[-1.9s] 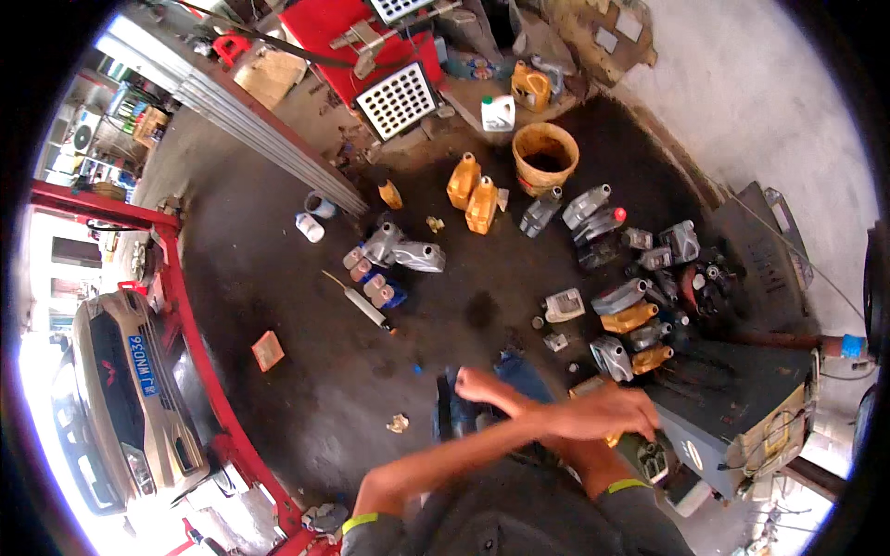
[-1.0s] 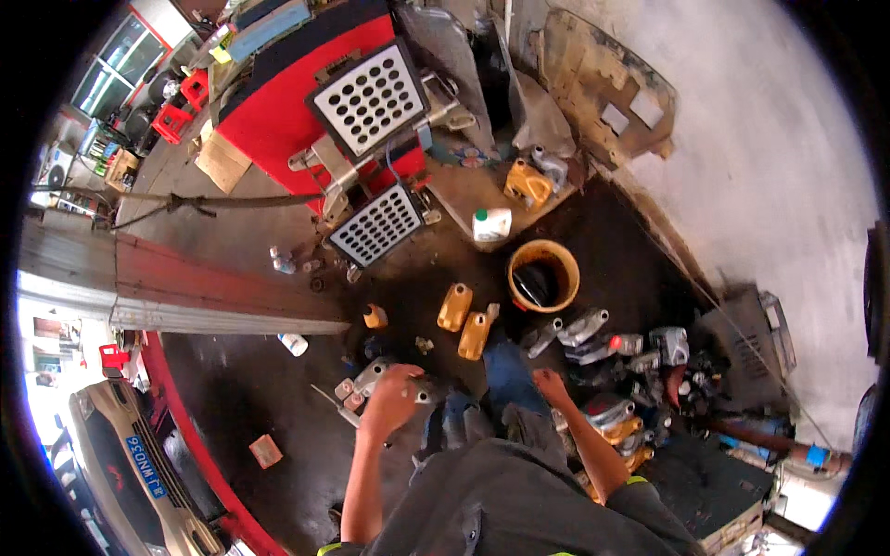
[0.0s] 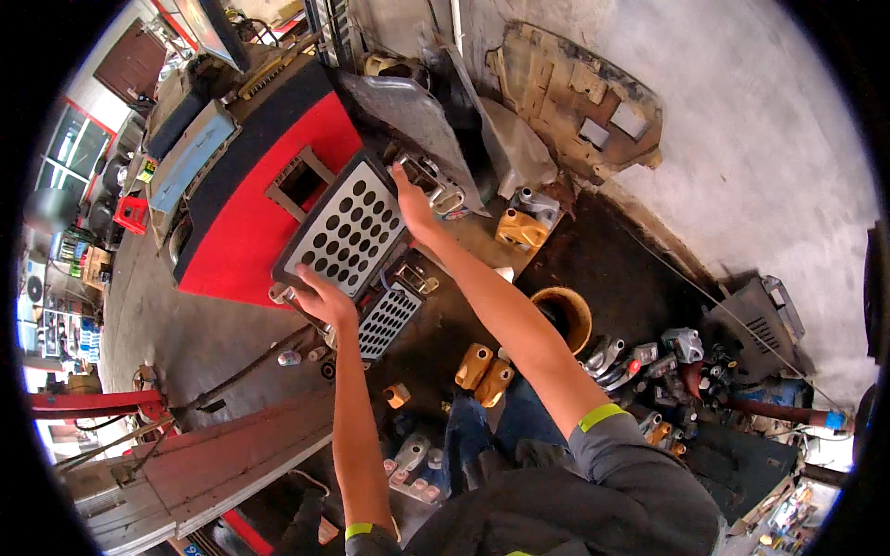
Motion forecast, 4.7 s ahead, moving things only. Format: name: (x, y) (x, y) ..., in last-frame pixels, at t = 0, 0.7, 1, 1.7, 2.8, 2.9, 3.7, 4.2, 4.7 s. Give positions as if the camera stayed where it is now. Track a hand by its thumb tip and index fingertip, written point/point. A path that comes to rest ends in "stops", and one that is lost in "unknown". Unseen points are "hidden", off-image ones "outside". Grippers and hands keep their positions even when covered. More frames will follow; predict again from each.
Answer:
dotted wheel alignment target with metal clamp: (349, 236) (372, 248) (370, 239) (394, 246) (315, 241) (317, 242) (472, 408) (493, 395) (358, 357)
left hand: (300, 268)/(296, 261) (320, 280)/(320, 273) (317, 264)/(318, 261) (364, 273)/(344, 271) (284, 268)/(303, 276) (285, 271)/(303, 279) (453, 455)/(455, 464) (477, 464)/(483, 461) (368, 499)/(379, 497)
right hand: (399, 164)/(391, 190) (428, 178)/(406, 180) (422, 166)/(408, 172) (462, 180)/(454, 181) (373, 181)/(376, 201) (377, 182)/(379, 201) (529, 327)/(518, 334) (553, 326)/(535, 330) (436, 253)/(409, 261)

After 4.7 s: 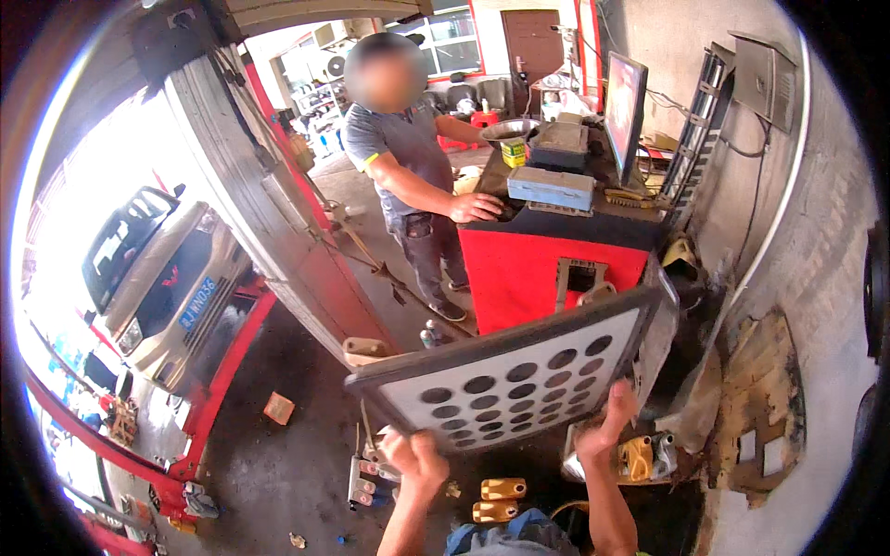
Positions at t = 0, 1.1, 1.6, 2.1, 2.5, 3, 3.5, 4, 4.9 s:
dotted wheel alignment target with metal clamp: (508, 386) (417, 514) (470, 538) (456, 553) outside outside outside outside (189, 528)
left hand: (424, 432)/(424, 440) (349, 541)/outside (411, 551)/outside outside outside outside outside outside (186, 551)/outside
right hand: (612, 388)/(595, 379) (503, 506)/(507, 501) (555, 552)/(564, 537) (557, 553)/(548, 536) outside outside/(438, 555) outside outside (187, 504)/(193, 500)

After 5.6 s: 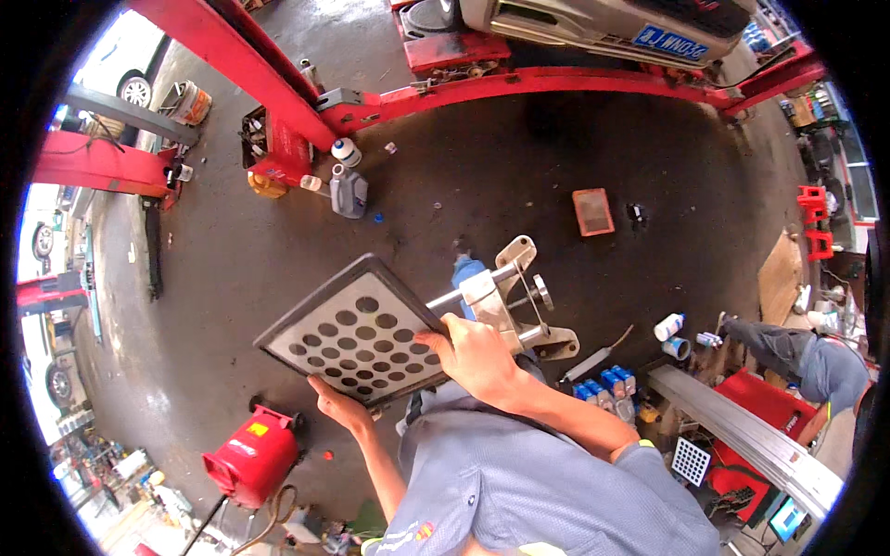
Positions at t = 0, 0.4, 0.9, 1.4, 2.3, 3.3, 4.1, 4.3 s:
dotted wheel alignment target with metal clamp: (382, 334) (313, 302) (227, 290) (166, 261) (123, 170) (179, 61) outside outside
left hand: (312, 382)/(336, 366) (263, 368)/(296, 362) (202, 338)/(231, 330) (141, 306)/(160, 301) (111, 183)/(111, 186) (167, 55)/(175, 59) outside outside
right hand: (427, 339)/(447, 338) (344, 276)/(363, 273) (245, 256)/(256, 249) (180, 245)/(188, 236) (131, 153)/(137, 165) (184, 52)/(179, 60) outside outside

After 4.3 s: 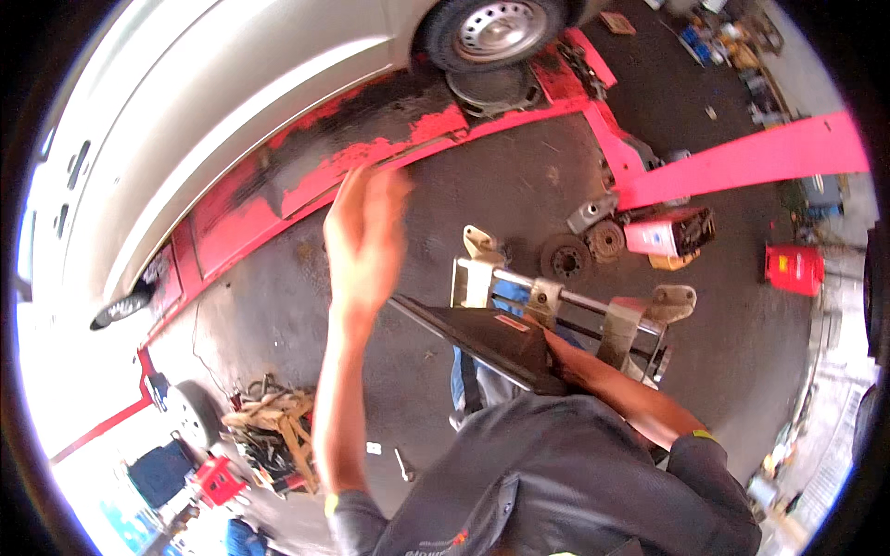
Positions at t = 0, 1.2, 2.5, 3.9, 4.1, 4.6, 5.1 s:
dotted wheel alignment target with metal clamp: (512, 334) (500, 185) (507, 102) (516, 93) (519, 93) stops
left hand: (387, 176)/(404, 198) (523, 165)/(500, 163) (493, 79)/(498, 88) (522, 72)/(526, 82) stops
right hand: (532, 320)/(504, 325) (473, 164)/(473, 182) (528, 90)/(521, 95) (535, 99)/(532, 94) (538, 99)/(534, 93) (539, 100)/(533, 95) (534, 101)/(527, 97)

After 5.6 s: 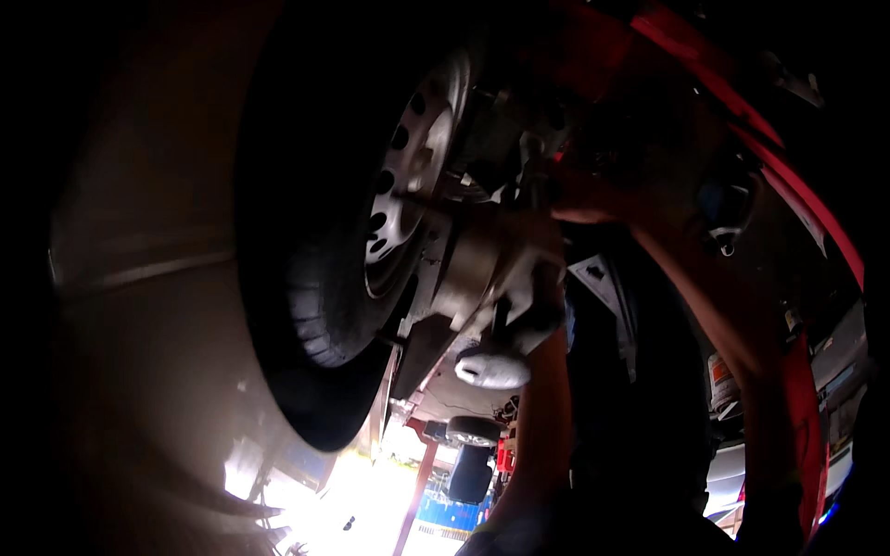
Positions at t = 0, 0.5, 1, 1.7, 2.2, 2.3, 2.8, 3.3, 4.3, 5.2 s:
dotted wheel alignment target with metal clamp: (515, 271) (496, 269) (518, 258) (508, 257) (507, 252) (512, 246) (509, 239) (533, 250) (514, 285) (504, 261)
left hand: (516, 227)/(529, 199) (509, 235)/(522, 200) (516, 234)/(520, 213) (511, 227)/(517, 205) (513, 227)/(519, 205) (514, 227)/(521, 205) (509, 219)/(517, 198) (519, 238)/(527, 216) (525, 242)/(536, 222) (516, 201)/(532, 191)
right hand: (538, 209)/(528, 184) (530, 224)/(523, 182) (529, 210)/(519, 184) (538, 206)/(523, 188) (524, 198)/(516, 179) (533, 195)/(522, 178) (530, 192)/(525, 177) (537, 202)/(533, 172) (541, 230)/(537, 191) (575, 326)/(590, 288)

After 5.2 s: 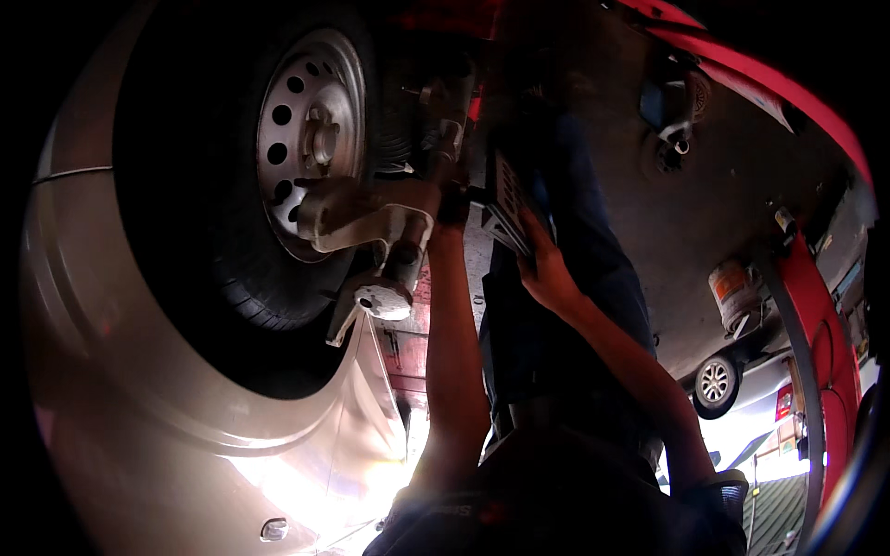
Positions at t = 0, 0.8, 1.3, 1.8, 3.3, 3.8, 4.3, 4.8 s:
left hand: (427, 150)/(444, 138) (380, 277)/(334, 280) (364, 255)/(347, 245) (355, 248)/(335, 259) (384, 267)/(320, 260) (350, 245)/(344, 253) (388, 266)/(321, 257) (350, 251)/(335, 260)
right hand: (525, 256)/(526, 212) (527, 228)/(513, 185) (528, 224)/(514, 178) (530, 219)/(512, 175) stops

